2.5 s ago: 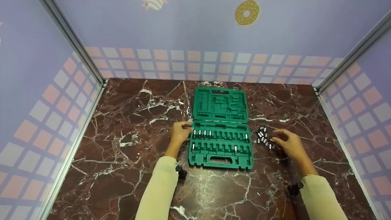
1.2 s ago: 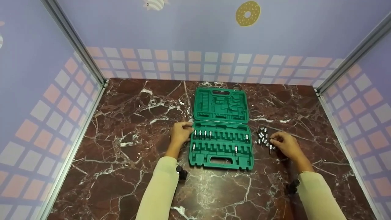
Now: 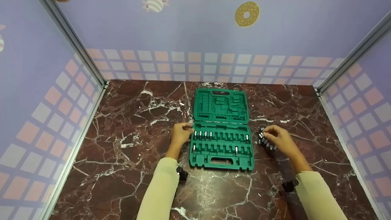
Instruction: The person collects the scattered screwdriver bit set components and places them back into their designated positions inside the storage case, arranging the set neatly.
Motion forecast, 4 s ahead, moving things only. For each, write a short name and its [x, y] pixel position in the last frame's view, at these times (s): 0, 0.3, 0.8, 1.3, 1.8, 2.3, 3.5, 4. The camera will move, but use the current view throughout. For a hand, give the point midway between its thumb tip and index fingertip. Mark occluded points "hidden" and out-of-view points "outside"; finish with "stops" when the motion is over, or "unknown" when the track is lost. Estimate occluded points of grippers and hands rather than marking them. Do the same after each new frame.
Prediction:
chrome socket with black screwdriver bit: [263, 134] [258, 133] [243, 134] [227, 135] [219, 135] stops
right hand: [261, 130] [255, 129] [241, 129] [225, 130] [217, 132] [213, 131] stops

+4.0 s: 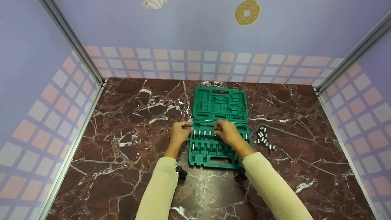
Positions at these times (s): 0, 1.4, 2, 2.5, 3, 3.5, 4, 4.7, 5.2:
right hand: [212, 128] [232, 128] [256, 129] [269, 136] [269, 143] stops

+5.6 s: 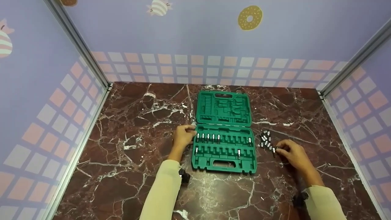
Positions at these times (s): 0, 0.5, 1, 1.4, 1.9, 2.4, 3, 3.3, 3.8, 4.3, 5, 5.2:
chrome socket with black screwdriver bit: [277, 150] [278, 149] [277, 147] [270, 142] [256, 141] [240, 139] [227, 138] [224, 138] stops
right hand: [274, 146] [275, 145] [274, 142] [268, 138] [253, 136] [238, 135] [224, 134] [221, 134] stops

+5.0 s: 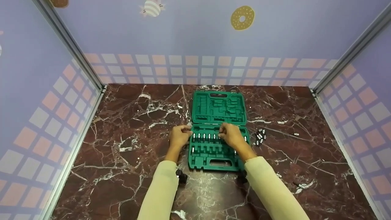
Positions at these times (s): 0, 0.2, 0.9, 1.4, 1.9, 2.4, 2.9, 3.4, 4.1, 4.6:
chrome socket with black screwdriver bit: [277, 171] [277, 171] [277, 171] [277, 171] [277, 171] [277, 171] [278, 175] [279, 175] [279, 174] [274, 163]
right hand: [217, 131] [217, 132] [230, 131] [251, 139] [264, 153] [273, 165] [276, 174] [275, 174] [275, 171] [271, 161]

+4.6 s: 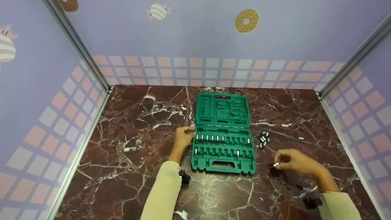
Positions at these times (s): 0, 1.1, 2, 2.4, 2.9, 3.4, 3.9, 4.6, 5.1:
chrome socket with black screwdriver bit: [275, 165] [246, 143] [232, 137] [229, 138] stops
right hand: [274, 164] [244, 140] [229, 133] [227, 135] [224, 136] [224, 134] [225, 134] [231, 133] [247, 135]

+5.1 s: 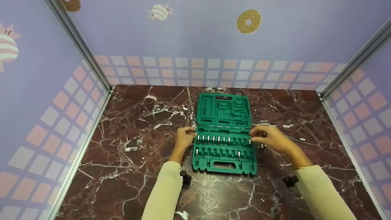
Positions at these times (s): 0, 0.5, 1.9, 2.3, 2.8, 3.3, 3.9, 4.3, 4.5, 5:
chrome socket with black screwdriver bit: hidden hidden [303, 189] [303, 189] [304, 189] [303, 187] [301, 184] [293, 175] [286, 169] [270, 157]
right hand: [249, 135] [263, 146] [301, 180] [307, 188] [308, 188] [302, 185] [299, 182] [291, 173] [284, 167] [267, 154]

